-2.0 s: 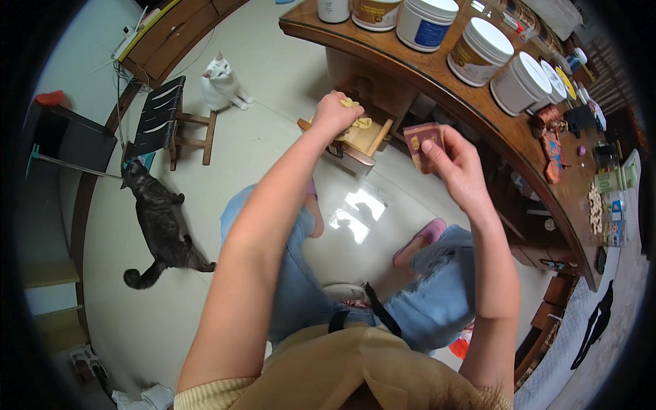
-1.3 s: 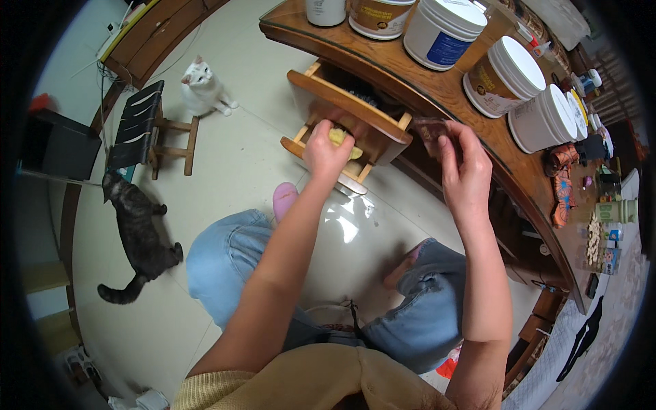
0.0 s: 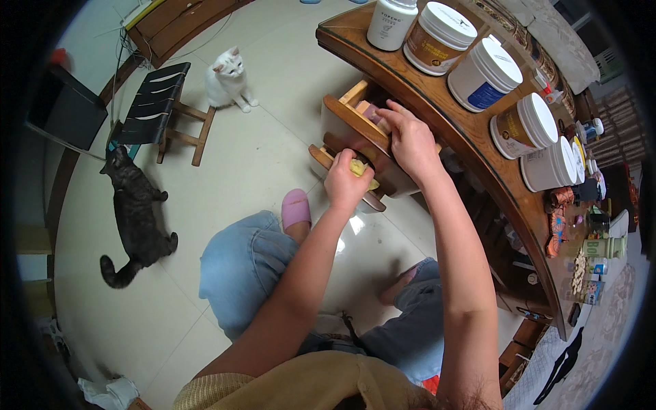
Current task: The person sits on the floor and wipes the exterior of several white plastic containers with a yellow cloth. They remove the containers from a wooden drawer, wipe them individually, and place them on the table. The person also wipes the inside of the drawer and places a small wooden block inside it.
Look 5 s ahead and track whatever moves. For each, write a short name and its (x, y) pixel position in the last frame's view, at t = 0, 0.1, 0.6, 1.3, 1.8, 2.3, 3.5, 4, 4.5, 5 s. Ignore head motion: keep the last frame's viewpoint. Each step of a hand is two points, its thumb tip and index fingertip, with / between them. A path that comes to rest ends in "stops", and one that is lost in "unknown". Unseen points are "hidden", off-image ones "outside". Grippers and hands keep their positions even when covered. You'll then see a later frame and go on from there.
yellow cloth: (361, 171) (362, 171) (361, 173) (385, 150) (404, 182) (481, 213) (362, 190) (341, 214) (350, 217) (353, 224)
dark-fronted wooden drawer: (364, 131) (366, 131) (363, 130) (393, 123) stops
wooden drawer with pale interior: (343, 174) (343, 174) (343, 174) (343, 174) (343, 174) (343, 174) (360, 161) (349, 173) (343, 173) (344, 177)
plain white tub: (549, 165) (549, 165) (549, 165) (549, 165) (549, 165) (549, 165) (541, 180) (540, 179) (383, 177) (365, 163)
left hand: (369, 168)/(356, 157) (369, 168)/(355, 158) (367, 169)/(354, 158) (387, 144)/(374, 122) (405, 163)/(400, 163) (500, 184)/(485, 197) (350, 170)/(332, 177) (334, 196)/(326, 193) (341, 198)/(324, 196) (339, 203)/(316, 200)
right hand: (392, 123)/(381, 110) (392, 130)/(379, 118) (395, 126)/(395, 118) unknown

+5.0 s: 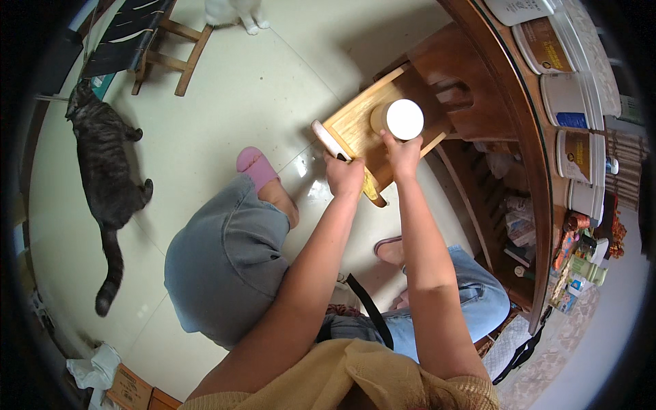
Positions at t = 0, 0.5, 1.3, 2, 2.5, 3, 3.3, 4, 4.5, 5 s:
yellow cloth: (369, 184) (368, 184) (353, 169) (369, 186) (370, 186) (362, 175) (359, 174) (368, 186) (367, 187) (368, 180)
plain white tub: (398, 120) (417, 85) (417, 85) (417, 85) (417, 85) (417, 85) (417, 85) (417, 85) hidden hidden
white tub with gold-brown label: (580, 157) (580, 157) (567, 171) (413, 124) (433, 116) stops
white tub with blue label: (572, 100) (572, 100) (572, 100) (572, 100) (572, 100) (571, 98) (567, 117) (392, 111) (406, 97) (406, 97)
left hand: (358, 158)/(328, 149) (359, 158)/(333, 148) (347, 148)/(335, 143) (361, 160)/(333, 148) (360, 162)/(336, 149) (356, 152)/(339, 143) (349, 151)/(337, 143) (360, 160)/(332, 149) stops
right hand: (380, 129)/(407, 125) (411, 122)/(415, 112) (562, 176)/(574, 167) (391, 129)/(394, 136) (409, 119)/(406, 115) (580, 113)/(603, 138) (560, 120)/(584, 127) (373, 126)/(399, 124) (419, 113)/(414, 120) (553, 45)/(587, 62)

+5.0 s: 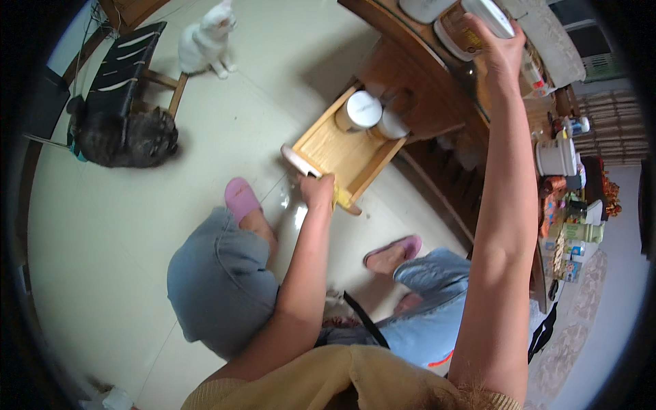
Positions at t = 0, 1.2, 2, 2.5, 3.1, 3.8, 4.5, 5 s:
yellow cloth: (341, 196) (325, 198) (328, 192) (337, 197) stops
white tub with brown label and X-marked lid: (472, 27) (369, 145) stops
white tub with handwriting on lid: (557, 157) (557, 157) (474, 129) (327, 146) (332, 137) stops
white plastic bottle: (424, 8) hidden hidden hidden outside (418, 105) (343, 170) (348, 166)
right hand: (467, 22)/(511, 24) (478, 141)/(501, 130) (482, 156)/(523, 113) (329, 165)/(339, 126) outside (424, 115)/(443, 92) (341, 180)/(357, 159) (352, 212)/(367, 188)

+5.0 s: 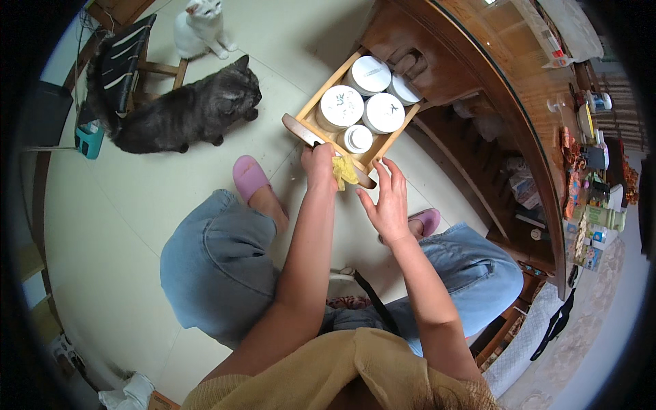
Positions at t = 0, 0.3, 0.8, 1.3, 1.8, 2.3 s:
yellow cloth: (344, 171) (345, 169) (335, 167) (319, 176) (352, 148) (368, 124)
wooden drawer with pale interior: (348, 121) (350, 117) (346, 119) (344, 124) (361, 107) (371, 92)
left hand: (330, 151)/(324, 138) (332, 148)/(325, 135) (329, 135)/(322, 135) (325, 138)/(316, 144) (352, 113)/(349, 118) (363, 96)/(363, 100)
right hand: (364, 186)/(379, 160) (364, 186)/(373, 169) (381, 158)/(387, 148) (377, 137)/(388, 133) (402, 135)/(399, 130) (418, 134)/(418, 127)

